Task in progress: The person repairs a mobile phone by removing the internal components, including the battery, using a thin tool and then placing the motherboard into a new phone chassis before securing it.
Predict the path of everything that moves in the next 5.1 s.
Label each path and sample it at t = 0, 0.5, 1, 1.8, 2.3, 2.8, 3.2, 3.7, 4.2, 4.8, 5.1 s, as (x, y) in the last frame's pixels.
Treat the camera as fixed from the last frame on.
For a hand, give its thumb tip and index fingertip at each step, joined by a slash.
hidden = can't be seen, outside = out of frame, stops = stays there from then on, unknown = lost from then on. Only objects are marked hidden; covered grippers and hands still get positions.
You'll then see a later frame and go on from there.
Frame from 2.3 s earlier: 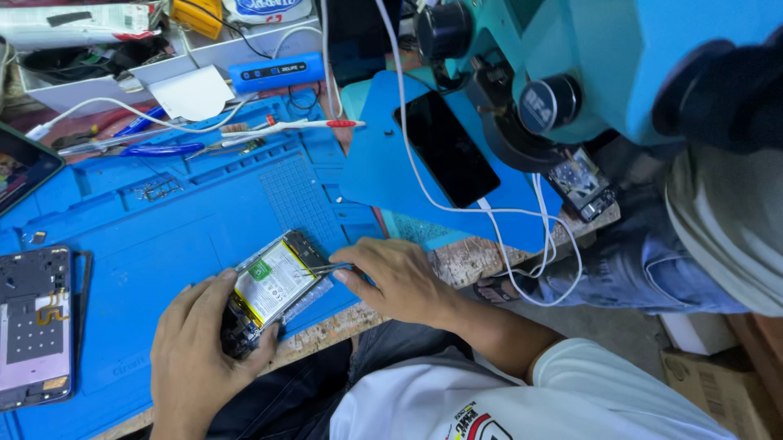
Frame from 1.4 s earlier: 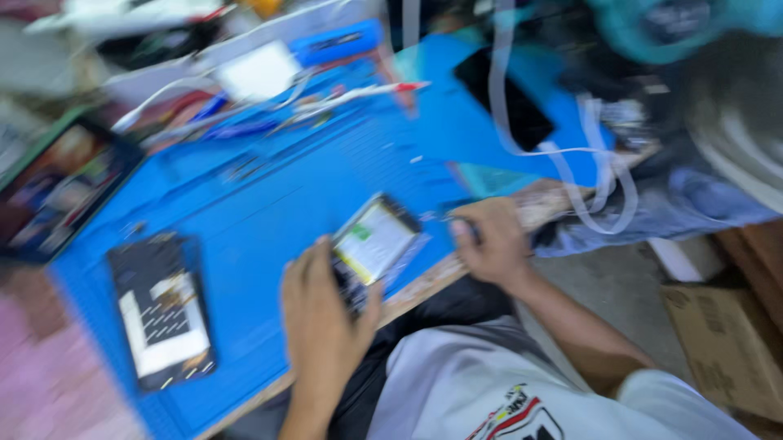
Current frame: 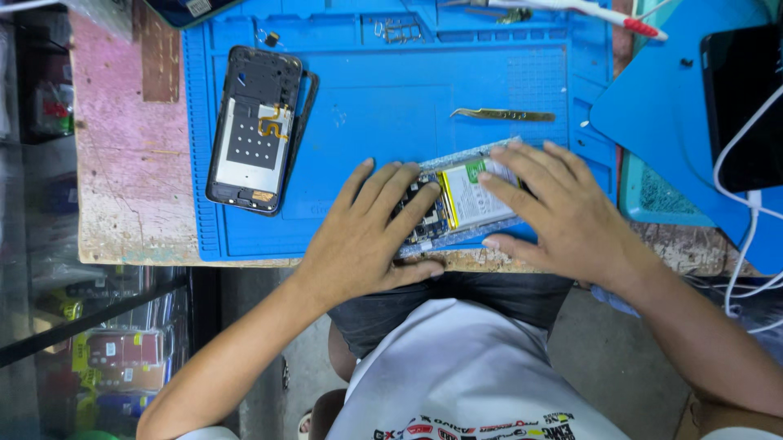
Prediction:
opened phone with yellow-edged battery: (462, 198) (460, 220) (441, 207) (443, 202) (445, 189) (450, 193) (443, 188) (437, 205) (422, 195) (417, 200) (412, 202)
gold curved tweezers: (504, 115) (504, 115) (468, 125) (573, 193) (486, 275) (554, 237) (551, 239) (535, 223) (469, 213) (459, 221) (459, 213)
left hand: (444, 271)/(432, 185) (439, 281)/(417, 198) (403, 253)/(394, 202) (418, 257)/(399, 203) (416, 243)/(400, 200) (424, 240)/(397, 209) (407, 225)/(402, 196) (395, 237)/(397, 219) (393, 236)/(399, 219) (394, 233)/(394, 217) (396, 231)/(392, 215)
right hand: (490, 241)/(486, 180) (498, 245)/(496, 193) (501, 140)/(506, 126) (566, 183)/(584, 165) (483, 249)/(495, 244) (540, 235)/(540, 222) (539, 222)/(529, 212) (489, 213)/(478, 198) (438, 220)/(426, 205) (435, 225)/(422, 212) (434, 220)/(422, 206)

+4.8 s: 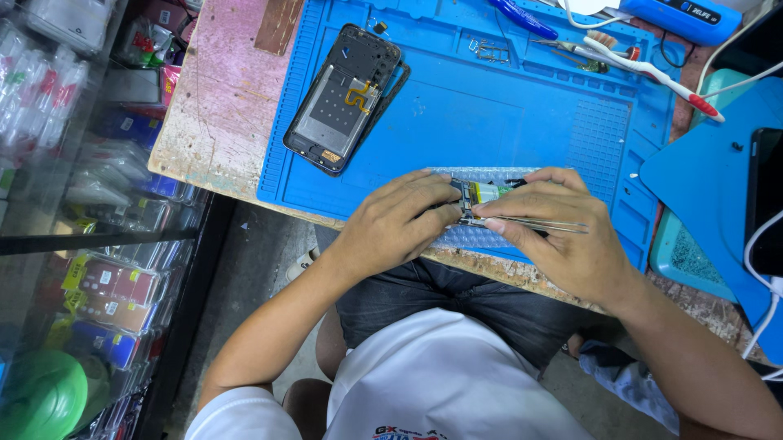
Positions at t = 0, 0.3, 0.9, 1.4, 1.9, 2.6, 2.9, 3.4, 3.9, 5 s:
opened phone with yellow-edged battery: (482, 200) (476, 201) (478, 209) (482, 206) (479, 223) (483, 223) (483, 220) (467, 257) (487, 256) (505, 277)
gold curved tweezers: (533, 222) (536, 216) (536, 190) (538, 169) (509, 194) (507, 190) (506, 182) (564, 140) (543, 150) (543, 150)
white charging cable: (751, 266) (751, 266) (751, 266) (751, 266) (751, 266) (751, 266) (751, 266) (751, 266) (751, 266) outside
left hand: (449, 226)/(456, 211) (452, 225)/(455, 208) (456, 223)/(448, 209) (456, 214)/(441, 199) (460, 217)/(443, 202) (459, 214)/(443, 199) (459, 214)/(441, 196) (428, 251)/(428, 235) (441, 280)/(444, 261) (455, 297)/(473, 275)
right hand: (492, 228)/(483, 213) (493, 224)/(485, 207) (494, 204)/(488, 189) (495, 190)/(490, 181) (493, 192)/(488, 182) (492, 187)/(488, 177) (495, 181)/(489, 176) (540, 170)/(550, 128) (656, 334)/(667, 320) outside

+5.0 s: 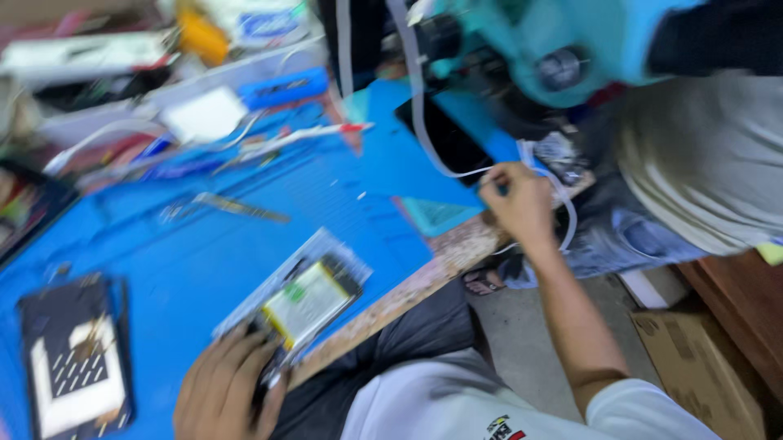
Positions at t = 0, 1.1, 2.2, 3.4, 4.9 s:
opened phone with yellow-edged battery: (297, 310) (282, 317) (251, 332) (253, 337) (261, 344)
white charging cable: (557, 186) (501, 174) (449, 208) (459, 228) (489, 255)
left hand: (281, 362)/(270, 335) (264, 376)/(252, 351) (291, 356)/(288, 318) (294, 364)/(291, 323) (296, 374)/(282, 326)
right hand: (485, 184)/(491, 177) (439, 216)/(448, 207) (341, 287)/(314, 282) (341, 292)/(319, 286) (338, 308)/(316, 284)

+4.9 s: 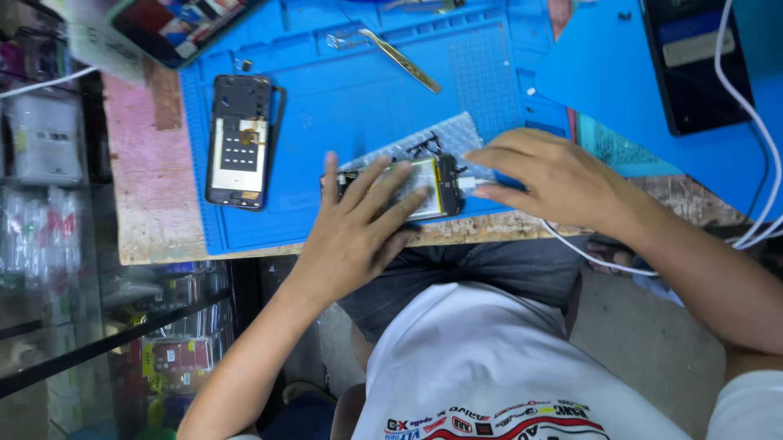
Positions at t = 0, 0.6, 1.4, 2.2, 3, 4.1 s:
opened phone with yellow-edged battery: (394, 191) (396, 187) (391, 188) (379, 145) (389, 149) (393, 153)
white charging cable: (746, 238) (679, 224) (633, 165) stops
left hand: (411, 234)/(419, 185) (349, 235)/(347, 186) (350, 232)/(344, 199) (359, 157)/(349, 137) (365, 162)/(358, 149) (358, 169)/(316, 113)
right hand: (479, 197)/(470, 160) (480, 185)/(477, 169) (425, 224)/(404, 175) (418, 146)/(420, 119) (423, 156)/(422, 116) (418, 166)/(410, 118)

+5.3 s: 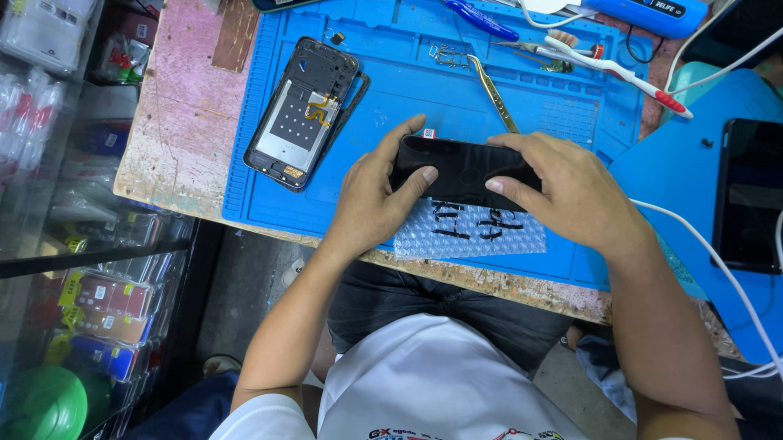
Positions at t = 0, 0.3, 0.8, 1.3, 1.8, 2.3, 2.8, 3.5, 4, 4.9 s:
opened phone with yellow-edged battery: (467, 172) (468, 175) (465, 176) (475, 196) (479, 205) (480, 205) (484, 188) (538, 33) (530, 55) (530, 55)
bubble wrap pouch with black writing: (470, 227) (470, 227) (470, 227) (470, 227) (470, 227) (516, 232) (528, 218) (605, 69) (529, 97) (529, 97)
backless phone with gold wallpaper: hidden hidden hidden hidden hidden hidden hidden outside outside (656, 214)
left hand: (434, 176)/(419, 116) (433, 177)/(417, 119) (432, 179)/(416, 119) (436, 197)/(430, 154) (445, 212)/(436, 150) (467, 245)/(473, 163) (478, 219)/(498, 143) (605, 33)/outside outside (569, 241)/(564, 253)
right hand: (490, 190)/(492, 144) (490, 191)/(494, 146) (487, 193)/(493, 151) (499, 207)/(498, 168) (495, 217)/(497, 168) (560, 274)/(577, 268) (585, 280)/(601, 277) (593, 284)/(608, 281) (588, 284)/(602, 284) (607, 269)/(681, 252)

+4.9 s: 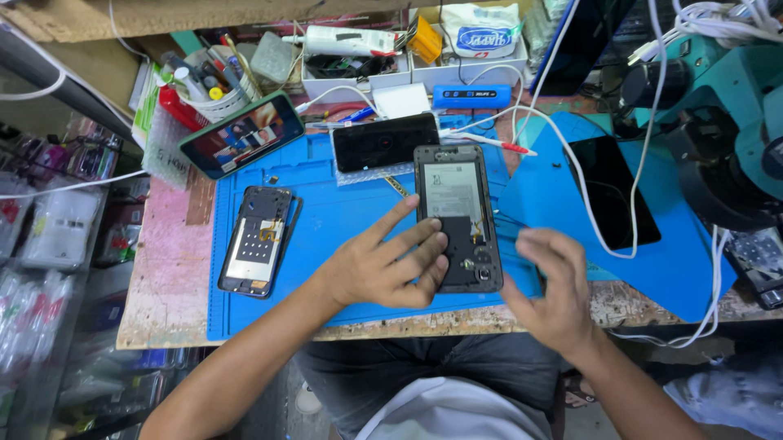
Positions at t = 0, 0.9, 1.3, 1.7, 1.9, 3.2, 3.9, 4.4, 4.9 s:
backless phone with gold wallpaper: (458, 219) (459, 239) (457, 239) (455, 239) (451, 234) (453, 219) (473, 240) (473, 239) (434, 239)
plain bubble wrap pouch: hidden hidden hidden hidden hidden hidden hidden (328, 131) (373, 194)
left hand: (442, 257)/(432, 266) (479, 256)/(474, 245) unknown
right hand: (499, 273)/(525, 241) (423, 251)/(423, 228) (402, 255)/(412, 225) (474, 262)/(499, 227) (470, 257)/(492, 222) (476, 246)/(476, 214) (481, 253)/(481, 225) (484, 249)/(481, 217) (447, 250)/(442, 222)

